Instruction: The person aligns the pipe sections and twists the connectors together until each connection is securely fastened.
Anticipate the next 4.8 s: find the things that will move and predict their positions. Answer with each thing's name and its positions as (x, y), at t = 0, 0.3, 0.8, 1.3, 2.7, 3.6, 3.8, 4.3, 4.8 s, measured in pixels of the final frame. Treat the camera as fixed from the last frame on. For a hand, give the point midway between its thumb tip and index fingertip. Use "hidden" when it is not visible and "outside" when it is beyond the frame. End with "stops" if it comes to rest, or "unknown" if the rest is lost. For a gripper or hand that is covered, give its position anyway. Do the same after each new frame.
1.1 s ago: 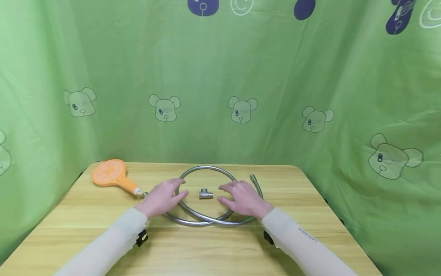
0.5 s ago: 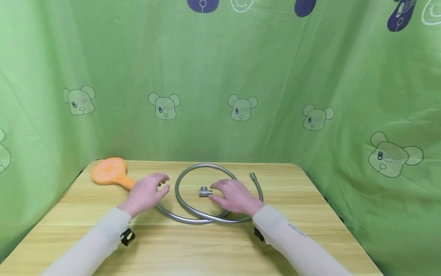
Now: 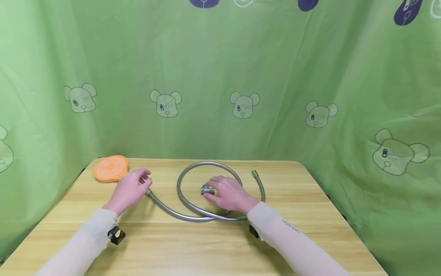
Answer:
left hand: (163, 176) (152, 173) (140, 172) (134, 174) (131, 179) (136, 179) (136, 179) (137, 178) (140, 175)
right hand: (216, 189) (211, 189) (203, 189) (190, 190) (172, 194) (168, 200) stops

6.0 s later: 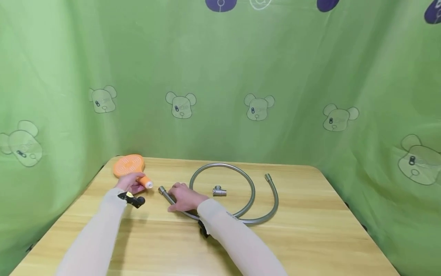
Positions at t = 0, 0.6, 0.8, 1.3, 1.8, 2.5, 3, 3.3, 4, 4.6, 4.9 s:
left hand: (156, 176) (155, 174) (155, 175) (156, 174) (154, 175) (155, 177) (153, 172) (153, 171) (152, 168) stops
right hand: (179, 201) (178, 201) (179, 200) (179, 199) (175, 197) (175, 195) (176, 194) (175, 192) (174, 187) (172, 181) (172, 182)

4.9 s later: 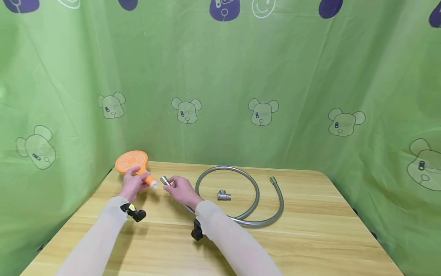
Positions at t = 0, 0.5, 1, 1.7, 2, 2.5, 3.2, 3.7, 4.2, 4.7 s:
orange shower head: (135, 165) (133, 164) (133, 162) (130, 160) (130, 158) (131, 156) (129, 153) (129, 151) (129, 150) (130, 153)

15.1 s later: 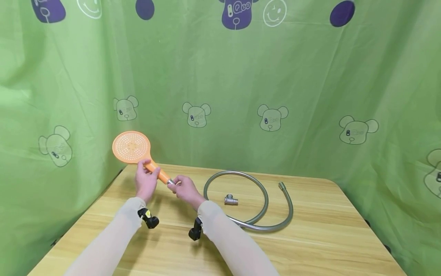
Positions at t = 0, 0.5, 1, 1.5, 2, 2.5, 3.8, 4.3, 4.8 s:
orange shower head: (136, 153) (136, 152) (137, 154) (137, 153) (137, 153) (138, 155) (141, 160) (142, 163) (143, 165)
left hand: (167, 164) (167, 163) (167, 165) (167, 164) (167, 164) (167, 166) (168, 168) (169, 170) (169, 172)
right hand: (182, 186) (181, 186) (181, 187) (182, 187) (181, 187) (182, 188) (206, 181) (221, 181) (230, 183)

